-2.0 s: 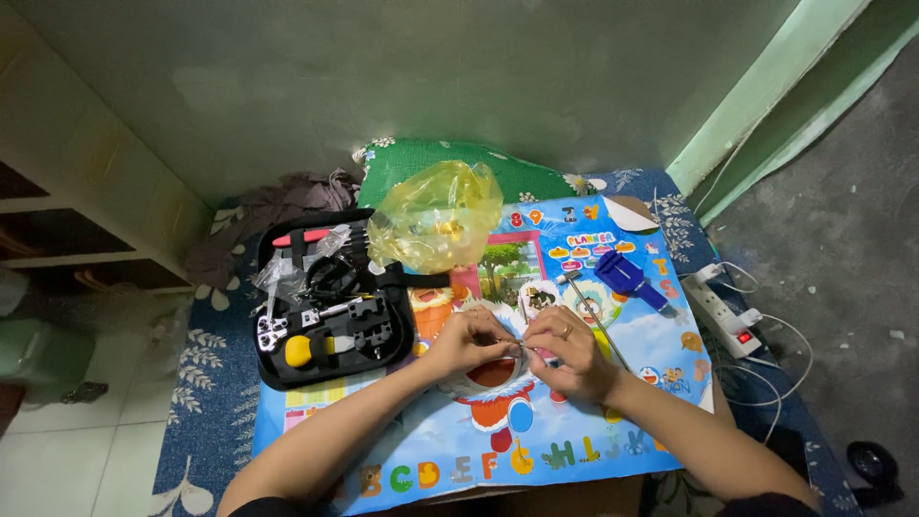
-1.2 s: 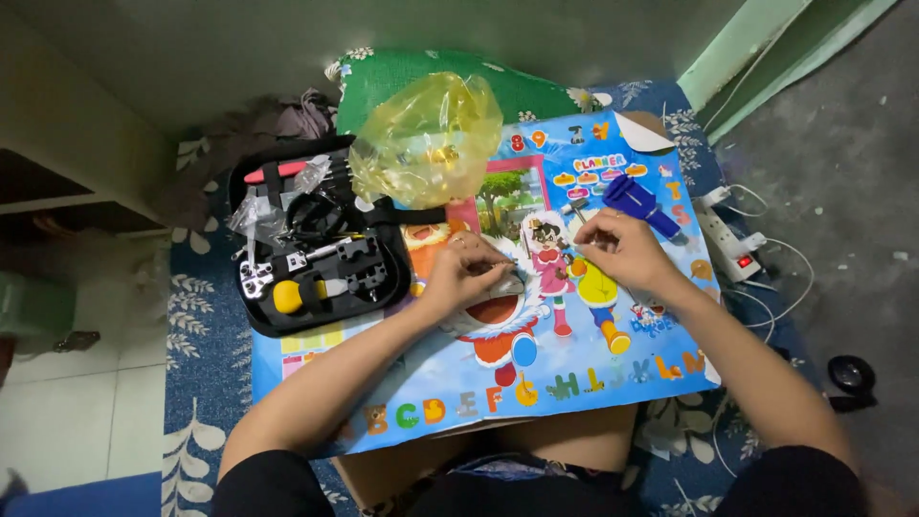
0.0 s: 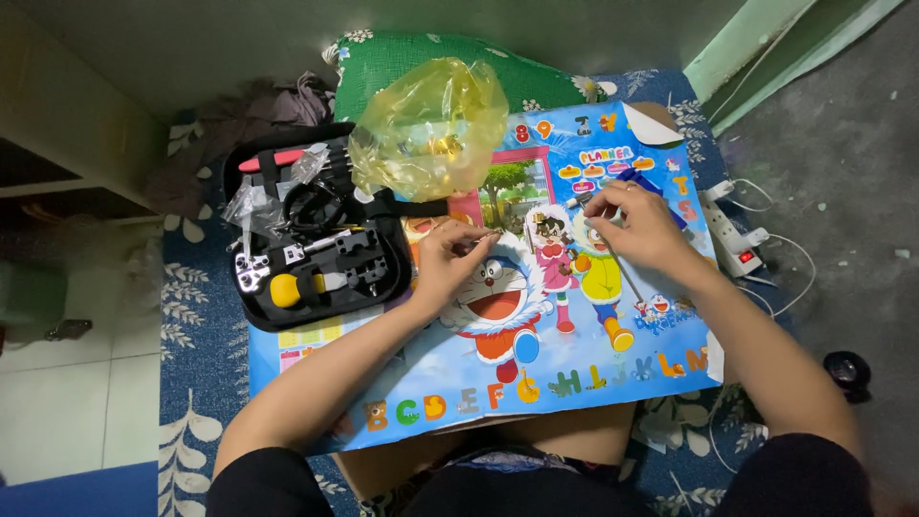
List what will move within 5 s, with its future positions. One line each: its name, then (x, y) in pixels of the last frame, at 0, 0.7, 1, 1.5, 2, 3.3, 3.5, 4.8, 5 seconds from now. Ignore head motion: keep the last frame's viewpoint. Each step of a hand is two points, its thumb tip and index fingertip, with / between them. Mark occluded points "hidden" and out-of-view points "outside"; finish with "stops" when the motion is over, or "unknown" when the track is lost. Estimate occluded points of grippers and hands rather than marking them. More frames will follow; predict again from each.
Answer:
metal watch band: (488, 236) (496, 239) (508, 254) (511, 258) stops
left hand: (494, 240)/(491, 232) (500, 243)/(498, 238) (513, 257)/(513, 251) (514, 263)/(513, 257) stops
right hand: (592, 223)/(590, 217) (555, 237)/(556, 234) (550, 238)/(557, 237) (555, 233)/(545, 233) (548, 234)/(538, 231) (541, 241)/(535, 237) (545, 241)/(535, 240) (525, 253)/(520, 253) (525, 258)/(519, 259)

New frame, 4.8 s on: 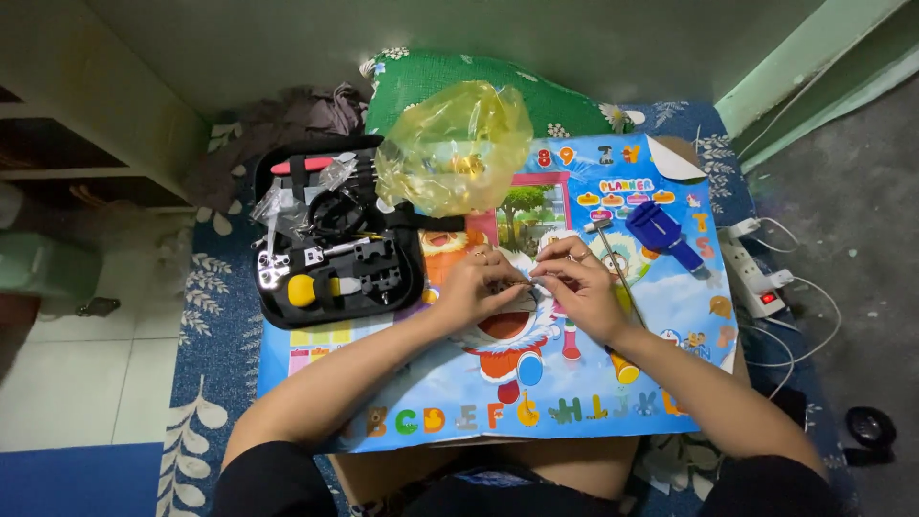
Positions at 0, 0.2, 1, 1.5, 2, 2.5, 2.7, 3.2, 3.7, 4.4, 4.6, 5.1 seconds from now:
small metal hammer: (620, 273) (620, 273) (620, 273) (620, 273) (620, 273) (620, 273) (620, 273) (620, 273) (625, 266) (560, 315) (561, 319) (668, 281)
right hand: (537, 275)/(532, 275) (537, 280)/(530, 280) (528, 291)/(521, 282) (530, 297)/(526, 291) (514, 315)/(521, 308) (574, 439)/(700, 361) (541, 497)/(625, 453) (533, 232)/(638, 131) (647, 301)/(647, 291) (585, 352)/(582, 345) (579, 353)/(581, 344) (679, 324)/(678, 313)

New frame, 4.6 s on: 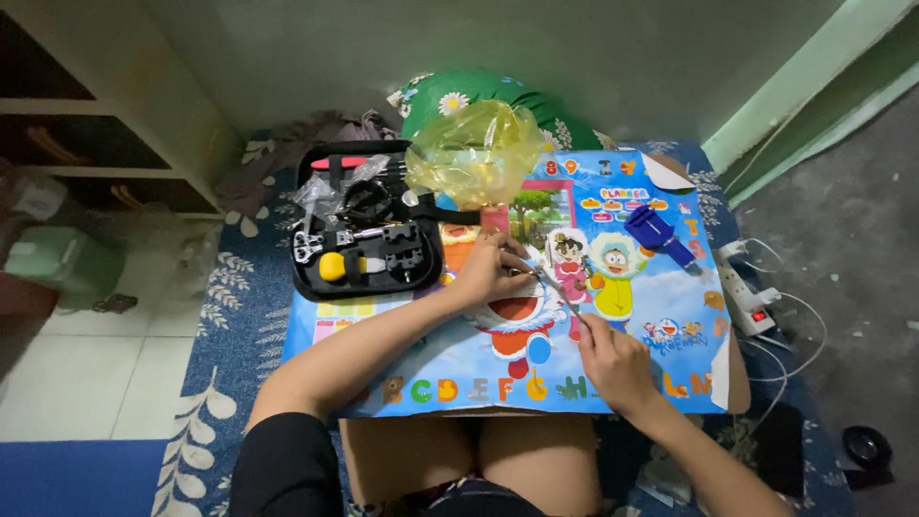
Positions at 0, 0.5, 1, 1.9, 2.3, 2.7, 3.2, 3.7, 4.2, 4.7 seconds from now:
small metal hammer: (566, 303) (661, 259) (612, 259) (615, 268) stops
right hand: (582, 325)/(584, 319) (672, 290)/(670, 280) (623, 269)/(626, 254) (535, 274)/(537, 271) (545, 268)/(545, 268) (547, 262)/(540, 261) (537, 271)/(534, 257) (539, 275)/(534, 255) (541, 273)/(535, 255) (546, 270)/(542, 263)

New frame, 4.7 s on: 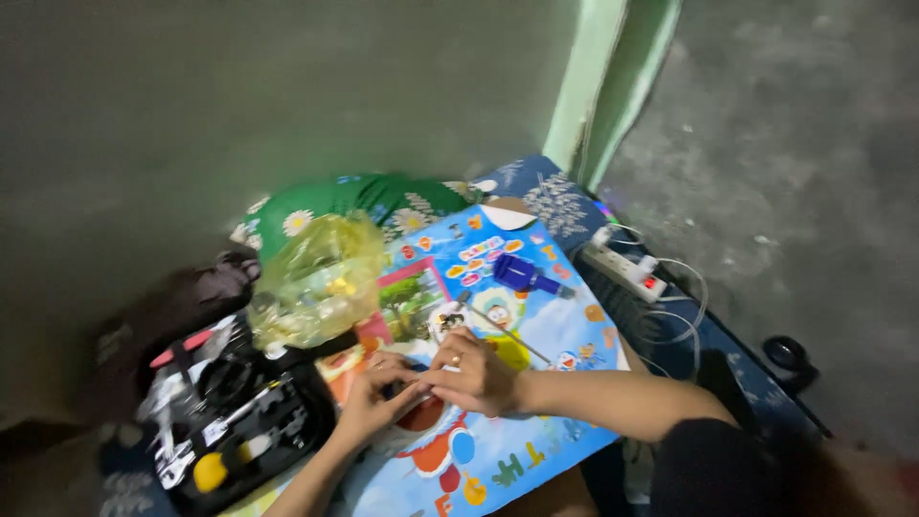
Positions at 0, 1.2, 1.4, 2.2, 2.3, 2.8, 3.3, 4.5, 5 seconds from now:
left hand: (427, 386)/(430, 382) (428, 383)/(426, 377) (422, 376)/(420, 371) (418, 374)/(420, 372) (420, 373)/(421, 370) (425, 381)/(426, 370) (422, 379)/(423, 370) (422, 378)/(424, 366) (420, 369)/(420, 366)
right hand: (429, 383)/(421, 381) (425, 383)/(419, 379) (434, 358)/(430, 356) (453, 336)/(455, 332) (453, 333)/(453, 330) (456, 309)/(455, 304) (441, 346)/(431, 343) (439, 353)/(433, 351) (432, 347)/(424, 354)

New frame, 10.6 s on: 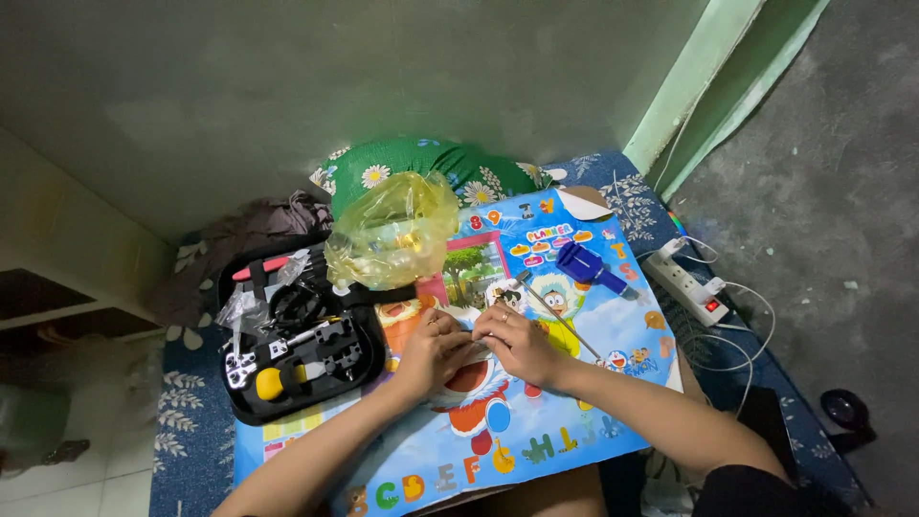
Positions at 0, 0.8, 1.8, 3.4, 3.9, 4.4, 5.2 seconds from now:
right hand: (484, 332)/(475, 341) (482, 334)/(474, 340) (476, 343)/(471, 340) outside outside/(533, 516) outside (592, 342)/(586, 321)

